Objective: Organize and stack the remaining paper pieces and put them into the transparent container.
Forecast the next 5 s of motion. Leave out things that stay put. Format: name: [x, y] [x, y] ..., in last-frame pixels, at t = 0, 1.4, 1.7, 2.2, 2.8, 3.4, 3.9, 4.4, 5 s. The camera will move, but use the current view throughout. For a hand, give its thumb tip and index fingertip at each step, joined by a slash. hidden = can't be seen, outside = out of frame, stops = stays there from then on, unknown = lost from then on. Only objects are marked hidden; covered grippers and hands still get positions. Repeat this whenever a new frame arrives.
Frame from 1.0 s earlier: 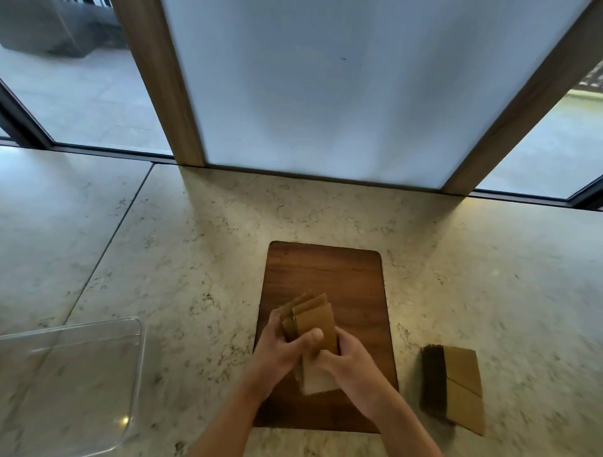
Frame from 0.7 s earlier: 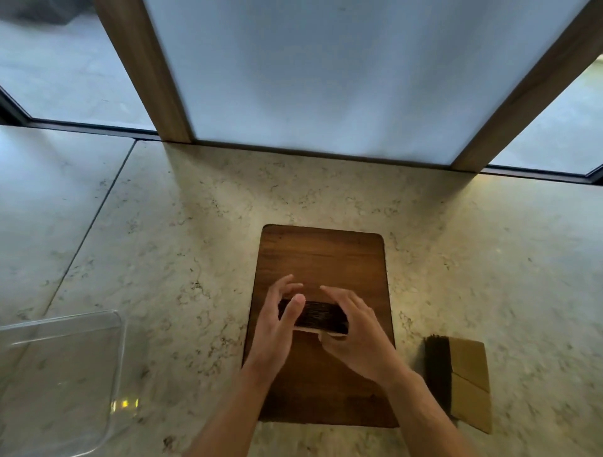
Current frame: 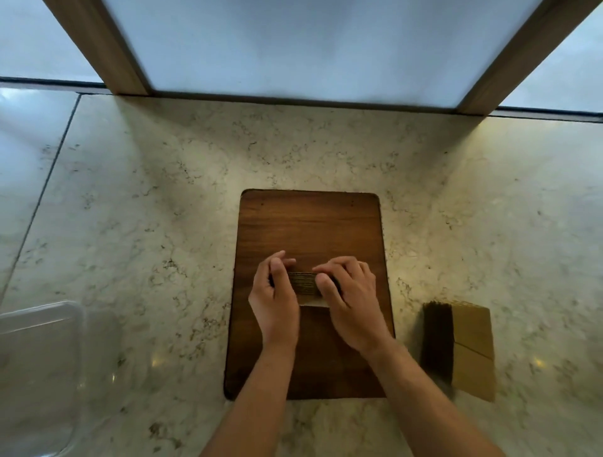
small stack of brown paper pieces: [306, 287] [472, 339] hidden hidden hidden hidden hidden hidden hidden
thick stack of brown paper pieces: [460, 348] hidden [472, 347] [474, 348] [461, 351] [303, 288] [295, 295] [319, 300] [317, 295]
left hand: [273, 259]/[286, 251] [443, 314]/[483, 333] [455, 305]/[473, 309] [454, 300]/[470, 310] [445, 290]/[466, 326] [233, 301]/[246, 284] [266, 274]/[289, 246] [303, 280]/[295, 260] [287, 277]/[288, 243]
right hand: [320, 273]/[314, 270] [488, 357]/[482, 340] [545, 322]/[518, 316] [531, 322]/[475, 327] [466, 347]/[449, 345] [308, 341]/[312, 244] [298, 334]/[301, 241] [342, 322]/[360, 249] [358, 306]/[356, 251]

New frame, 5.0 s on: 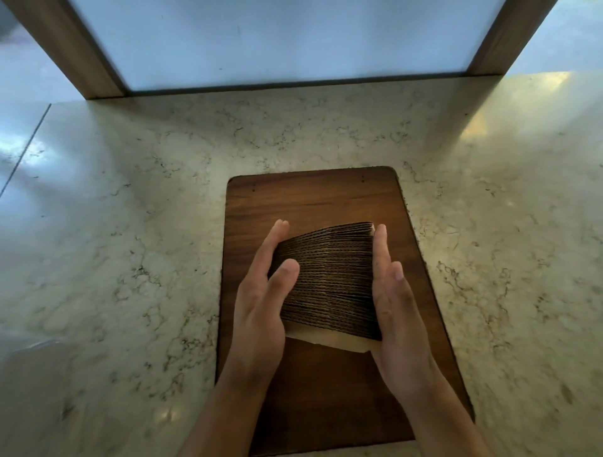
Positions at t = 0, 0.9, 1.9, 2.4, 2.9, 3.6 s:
thick stack of brown paper pieces: [330, 285] [316, 301] [119, 282] outside outside outside
left hand: [285, 261]/[285, 222] [296, 260]/[297, 241] outside/[62, 185] unknown
right hand: [394, 276]/[377, 220] [307, 342]/[291, 218] [23, 302]/[124, 239] outside outside outside

